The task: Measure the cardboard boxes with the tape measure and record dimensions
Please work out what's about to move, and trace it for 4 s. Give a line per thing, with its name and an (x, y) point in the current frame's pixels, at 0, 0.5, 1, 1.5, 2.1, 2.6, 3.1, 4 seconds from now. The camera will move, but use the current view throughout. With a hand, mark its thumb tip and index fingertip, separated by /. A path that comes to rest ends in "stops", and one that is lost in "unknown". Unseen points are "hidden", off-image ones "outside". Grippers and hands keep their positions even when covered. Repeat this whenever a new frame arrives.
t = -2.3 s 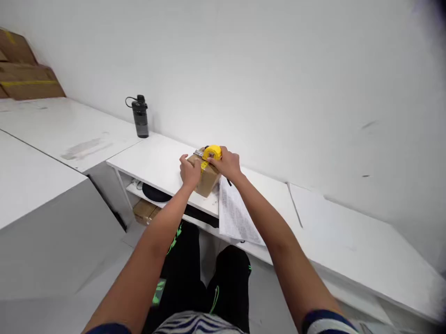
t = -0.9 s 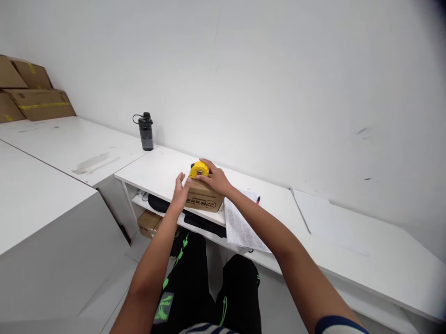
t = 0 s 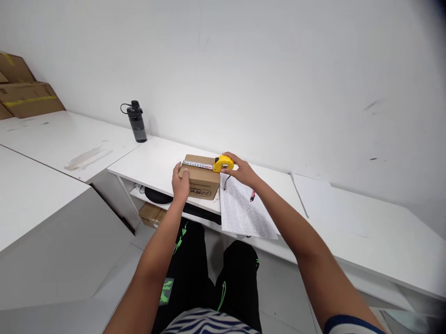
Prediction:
small cardboard box with yellow tape: (200, 177) (201, 176) (201, 181) (202, 185) (201, 168) (206, 163) (210, 159) (211, 159)
yellow tape measure: (223, 164) (236, 166) (196, 160) (176, 161) (296, 194) (304, 189) stops
red and black pen: (253, 196) (253, 196) (253, 196) (253, 196) (253, 196) (253, 196) (278, 187) (279, 187)
left hand: (185, 170)/(181, 163) (186, 168)/(183, 163) (186, 170)/(183, 164) (187, 171)/(174, 165) (187, 162)/(184, 157) (193, 156)/(191, 153) (197, 152)/(195, 149) (198, 150)/(196, 148)
right hand: (222, 170)/(221, 155) (229, 172)/(229, 157) (196, 166)/(196, 150) (183, 165)/(185, 149) (291, 194)/(294, 196) (262, 184)/(253, 177) (266, 183)/(266, 182) (264, 182)/(265, 191)

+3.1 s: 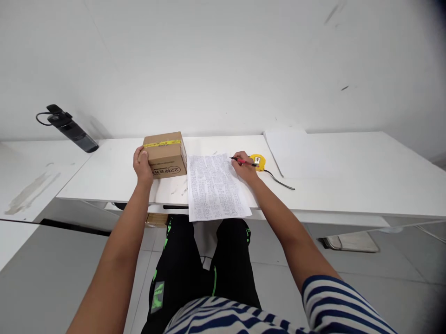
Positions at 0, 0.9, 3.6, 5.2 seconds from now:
red and black pen: (243, 161) (244, 161) hidden (230, 165)
left hand: (145, 153)/(143, 148) (145, 149)/(144, 147) (157, 156)/(140, 148) (209, 172)/(207, 155)
right hand: (232, 160)/(233, 159) (230, 160)/(234, 168) unknown

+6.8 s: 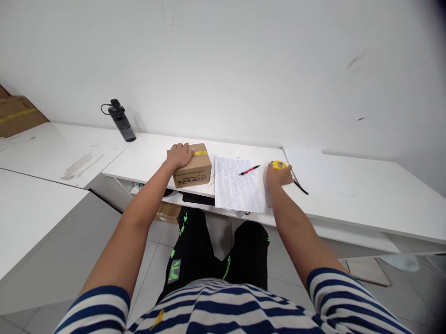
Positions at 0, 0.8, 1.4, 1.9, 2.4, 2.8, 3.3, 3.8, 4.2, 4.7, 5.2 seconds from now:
yellow tape measure: (279, 166) (262, 160) (254, 140) (167, 144) (164, 149) (167, 149) (200, 145) (188, 142) (169, 146) (182, 141) (185, 158)
left hand: (193, 148)/(188, 145) (198, 153)/(196, 147) (187, 150)/(184, 146) (181, 143)/(185, 150) (181, 147)/(184, 153) (183, 150)/(185, 154) stops
right hand: (270, 165)/(288, 165) (262, 167)/(264, 159) (256, 143)/(270, 131) (180, 148)/(183, 135) (178, 155)/(180, 138) (183, 156)/(181, 141) (217, 153)/(216, 140) (207, 151)/(207, 136) (185, 154)/(185, 140) (190, 144)/(195, 135) (201, 165)/(208, 154)

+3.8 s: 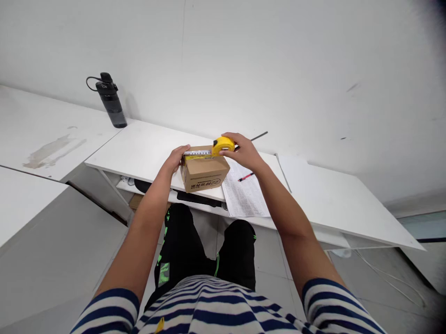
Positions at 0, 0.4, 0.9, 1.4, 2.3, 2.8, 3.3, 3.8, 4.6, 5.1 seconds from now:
small cardboard box with yellow tape: (205, 169) (202, 170) (203, 171) (201, 168) (198, 165) (182, 169) (181, 173) (182, 175) (184, 169) (184, 173)
yellow tape measure: (223, 146) (198, 147) (204, 140) (217, 164) (210, 135) (186, 144) (172, 147) (165, 151) (211, 154) (168, 149)
left hand: (191, 145)/(190, 151) (188, 144)/(189, 151) (190, 145)/(189, 152) (190, 144)/(188, 151) (183, 143)/(183, 150) (166, 151)/(163, 157) (151, 140)/(159, 145) (173, 160)/(167, 158) (173, 160)/(164, 156) (175, 162)/(162, 160)
right hand: (220, 153)/(220, 137) (196, 153)/(196, 137) (200, 142)/(205, 132) (213, 167)/(220, 156) (208, 136)/(213, 124) (185, 148)/(182, 131) (171, 153)/(167, 132) (167, 155)/(158, 143) (211, 159)/(204, 148) (171, 156)/(161, 139)

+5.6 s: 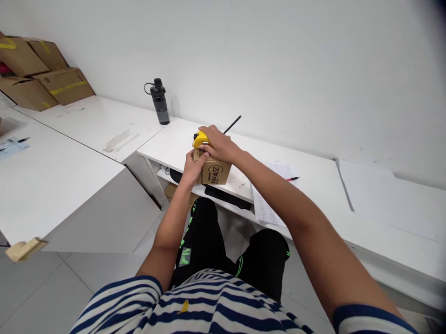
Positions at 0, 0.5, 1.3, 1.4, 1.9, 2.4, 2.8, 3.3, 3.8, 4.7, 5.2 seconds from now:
yellow tape measure: (201, 139) (201, 142) (199, 140) (197, 139) (196, 145) (208, 145) (244, 156) (198, 141) (202, 144) (209, 147) (254, 138)
left hand: (207, 152)/(197, 150) (206, 151)/(204, 152) (205, 151)/(196, 147) (206, 151)/(202, 150) (206, 152)/(185, 148) (206, 152)/(196, 143) (205, 151)/(195, 144) (204, 152)/(187, 146) (205, 152)/(193, 142) (193, 142)/(195, 149) (188, 123)/(179, 133)
right hand: (201, 146)/(195, 131) (203, 148)/(196, 139) (202, 144)/(193, 133) (198, 146)/(190, 136) (192, 153)/(190, 143) (208, 151)/(204, 141) (248, 159)/(240, 152) (198, 145)/(189, 133) (205, 150)/(196, 140) (211, 159)/(201, 134) (253, 149)/(251, 123)

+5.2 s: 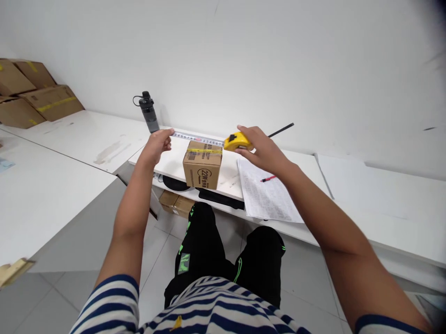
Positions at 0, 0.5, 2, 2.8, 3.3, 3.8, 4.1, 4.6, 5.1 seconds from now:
small cardboard box with yellow tape: (203, 164) (205, 164) (198, 155) stops
yellow tape measure: (236, 141) (232, 150) (264, 208) (263, 159) stops
red and black pen: (268, 178) (268, 178) (268, 178) (304, 165) (304, 170) (305, 170) stops
left hand: (176, 131)/(168, 141) (197, 149)/(191, 151) (274, 211)/(264, 198) (269, 145)/(264, 157) (271, 146)/(266, 158) stops
right hand: (236, 151)/(233, 128) (230, 154)/(221, 142) (299, 225)/(309, 212) (297, 159)/(295, 162) (286, 164)/(291, 173) (289, 164)/(292, 172) stops

